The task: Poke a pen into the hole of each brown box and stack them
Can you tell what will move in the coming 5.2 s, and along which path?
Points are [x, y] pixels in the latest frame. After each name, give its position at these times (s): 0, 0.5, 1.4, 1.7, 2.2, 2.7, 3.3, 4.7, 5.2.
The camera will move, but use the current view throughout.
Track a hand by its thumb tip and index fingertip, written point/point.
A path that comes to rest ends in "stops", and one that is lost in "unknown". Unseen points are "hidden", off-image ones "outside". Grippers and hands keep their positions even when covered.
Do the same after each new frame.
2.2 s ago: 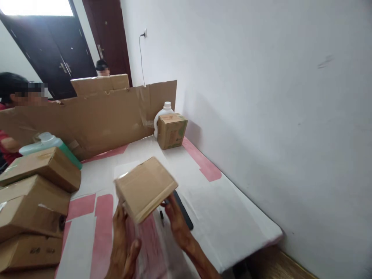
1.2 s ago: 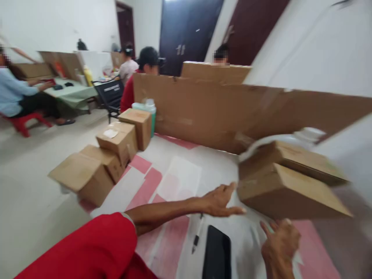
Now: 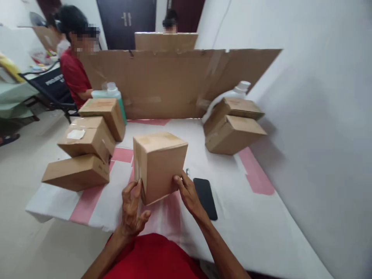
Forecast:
large brown box with torn hole: [158, 165] [169, 157] [179, 166] [176, 179] [175, 201] [166, 199] [175, 195] [176, 197] [175, 200]
pen with black grip: [188, 172] [188, 172] [188, 172] [188, 172] [188, 172] [188, 172] [190, 177] [227, 185] [185, 170]
left hand: [147, 210]/[138, 181] [158, 180]/[155, 162] [168, 166]/[159, 145] [165, 168]/[164, 149] [165, 175]/[167, 165] [162, 174]/[162, 160] [165, 176]/[163, 163] [169, 190]/[165, 166] [167, 190]/[161, 165]
right hand: [174, 176]/[170, 174] [188, 172]/[180, 165] [192, 175]/[193, 180] [191, 187]/[192, 198] [174, 172]/[176, 169] [165, 168]/[172, 167] [188, 187]/[189, 185] [201, 175]/[200, 174] [184, 182]/[186, 183]

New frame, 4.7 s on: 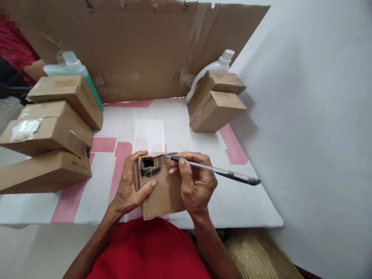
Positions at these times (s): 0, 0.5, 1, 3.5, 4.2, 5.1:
large brown box with torn hole: [161, 186] [163, 190] hidden [146, 186] [158, 168] [148, 165]
pen with black grip: [212, 169] [172, 154] [170, 158] stops
black smartphone: [195, 174] [195, 174] [191, 172] [177, 192] [196, 174] [196, 175]
right hand: [185, 161]/[184, 160] [170, 166]/[172, 166] [184, 175]/[195, 172] [201, 179]/[160, 188] [201, 168]/[201, 175] [159, 182]/[160, 164]

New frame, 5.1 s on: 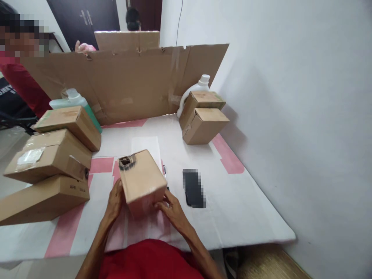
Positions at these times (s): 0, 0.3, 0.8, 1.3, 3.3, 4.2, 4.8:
large brown box with torn hole: [142, 182] [130, 198] [145, 175] [223, 139] stops
flat brown box with ringed hole: [45, 200] [45, 200] [45, 200] [45, 200] [56, 197] [144, 151] [153, 143]
left hand: [123, 181]/[130, 176] [96, 198]/[104, 183] [111, 202]/[115, 185] [207, 168]/[195, 143] [73, 221]/[57, 216] [152, 181]/[135, 159] [140, 159]/[128, 140]
right hand: [155, 199]/[155, 180] [162, 182]/[159, 172] [168, 184]/[161, 174] [238, 153]/[228, 145] [95, 203]/[97, 184] [166, 156]/[159, 157] [161, 160]/[163, 144]

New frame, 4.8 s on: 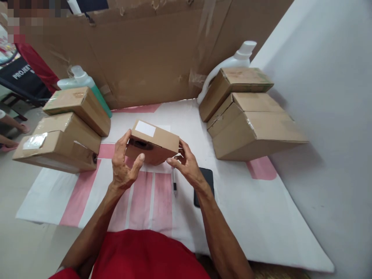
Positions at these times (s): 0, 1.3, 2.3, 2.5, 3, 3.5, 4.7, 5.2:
flat brown box with ringed hole: [154, 143] [148, 176] [159, 181] [159, 181] [162, 181] [161, 180] [172, 174] [173, 176]
pen with black grip: [174, 178] [174, 172] [176, 164] [180, 157] [187, 164] [186, 170] stops
black smartphone: [206, 186] [206, 186] [206, 186] [206, 186] [206, 186] [202, 186] [153, 181] [156, 182]
left hand: [143, 155]/[130, 131] [138, 170]/[131, 154] [152, 175]/[143, 157] [151, 174]/[143, 157] [151, 172]/[142, 156] [151, 171]/[142, 155] [145, 173]/[143, 158] [147, 172]/[143, 158]
right hand: [168, 157]/[174, 137] [174, 183]/[178, 187] [162, 167]/[162, 167] [167, 158]/[168, 160] [187, 173]/[187, 173] [197, 190]/[211, 191] [161, 172]/[144, 176] [163, 173]/[145, 175]

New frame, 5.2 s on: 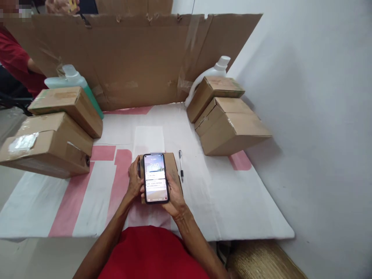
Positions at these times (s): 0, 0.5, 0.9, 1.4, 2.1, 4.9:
flat brown box with ringed hole: [170, 172] [146, 180] [160, 178] [161, 177] [180, 189] [240, 153]
long narrow brown box with hole: [41, 155] [41, 155] [41, 155] [41, 155] [41, 155] [145, 158]
black smartphone: [156, 178] [168, 181] [199, 177] [197, 181] stops
left hand: [145, 170]/[140, 157] [147, 170]/[139, 156] [148, 170]/[138, 155] [141, 177]/[131, 159] [143, 213]/[148, 180] [116, 138]/[119, 134]
right hand: [162, 169]/[145, 172] [186, 172]/[156, 179] [206, 170]/[199, 177] [203, 176]/[202, 178] [208, 199]/[206, 181] [154, 181]/[168, 161]

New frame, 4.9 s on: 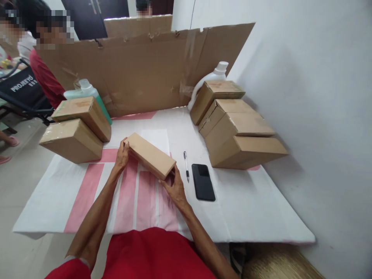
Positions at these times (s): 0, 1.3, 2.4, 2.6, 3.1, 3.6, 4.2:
long narrow brown box with hole: [151, 155] [161, 203] stops
pen with black grip: [186, 167] [186, 167] [186, 163] [185, 159] [177, 161] [190, 158] [176, 165]
left hand: [124, 140]/[127, 137] [145, 187]/[145, 190] [161, 175]/[156, 158] stops
right hand: [160, 180]/[174, 161] [164, 171]/[164, 163] [187, 174]/[186, 175] [186, 169]/[186, 172] [159, 163]/[161, 164] [171, 158]/[171, 160] [180, 174]/[183, 174]

